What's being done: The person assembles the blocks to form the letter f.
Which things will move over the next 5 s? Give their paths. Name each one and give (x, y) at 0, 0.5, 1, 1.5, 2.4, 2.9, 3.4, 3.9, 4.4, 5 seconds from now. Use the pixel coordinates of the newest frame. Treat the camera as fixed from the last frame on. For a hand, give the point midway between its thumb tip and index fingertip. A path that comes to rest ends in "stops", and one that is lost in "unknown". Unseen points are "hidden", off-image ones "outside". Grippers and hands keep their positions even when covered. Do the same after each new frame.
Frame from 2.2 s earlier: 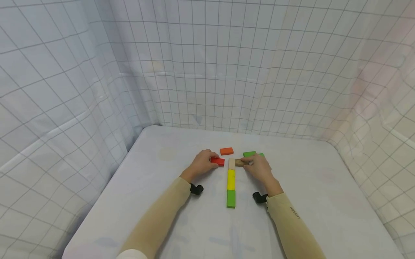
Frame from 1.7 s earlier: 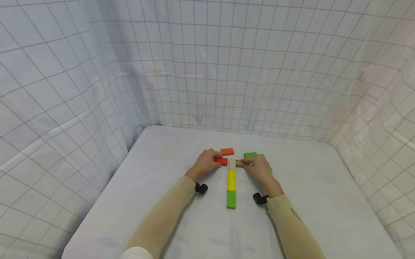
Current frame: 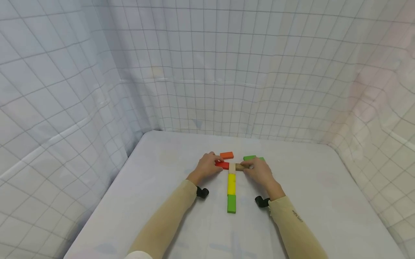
left hand: (217, 165) (216, 165) (215, 168) (217, 172) (217, 172) (220, 175) (222, 177) stops
right hand: (235, 167) (237, 164) (234, 154) (227, 152) (223, 156) (222, 155) (221, 150) (223, 148) (226, 148) (225, 151)

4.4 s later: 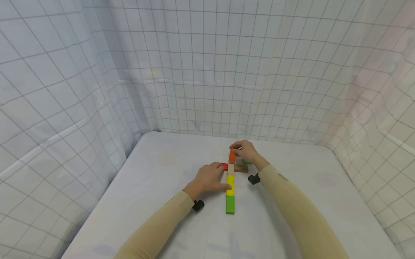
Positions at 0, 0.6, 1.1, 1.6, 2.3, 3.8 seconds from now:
right hand: (225, 149) (224, 152) (223, 155) (222, 157) (222, 157) (241, 158)

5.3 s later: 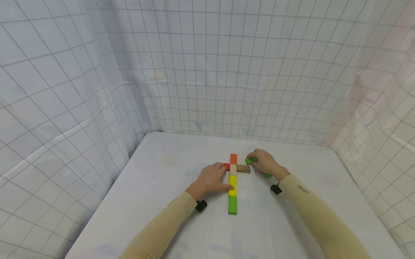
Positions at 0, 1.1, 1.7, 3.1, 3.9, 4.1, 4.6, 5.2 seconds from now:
green rectangular block: (251, 160) (248, 154) (244, 148) (239, 151) stops
right hand: (242, 161) (240, 155) (235, 150) (232, 151) (231, 152) (230, 152) (231, 150) (236, 151)

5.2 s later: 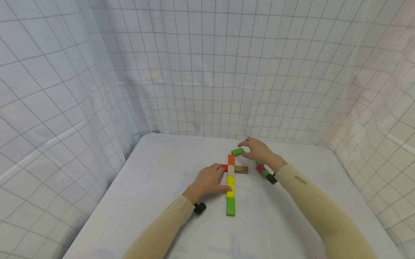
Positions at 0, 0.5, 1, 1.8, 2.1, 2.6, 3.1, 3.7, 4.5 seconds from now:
small green square block: (259, 163) (259, 163) (259, 163) (259, 161) (259, 162) (258, 160) (256, 155) (252, 151) (250, 152)
right hand: (234, 151) (247, 156) (251, 159) (250, 160) (250, 160) (249, 159) (248, 154) (243, 151) (242, 151)

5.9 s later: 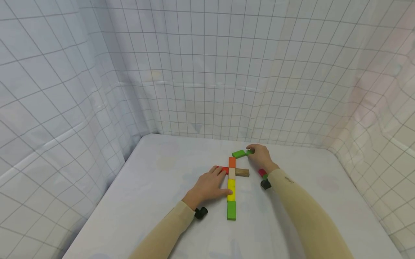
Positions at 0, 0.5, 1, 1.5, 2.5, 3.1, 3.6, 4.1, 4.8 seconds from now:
right hand: (242, 152) (241, 152) (243, 151) (247, 152) (255, 168) (255, 171) (255, 171) (256, 170) (257, 167)

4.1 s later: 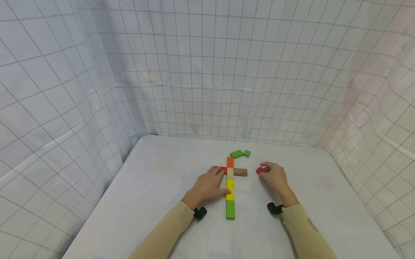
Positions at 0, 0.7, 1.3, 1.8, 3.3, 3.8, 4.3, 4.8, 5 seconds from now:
small magenta square block: (261, 170) (261, 167) (261, 162) (259, 159) (253, 156) stops
right hand: (254, 169) (254, 167) (255, 162) (253, 159) (247, 157) stops

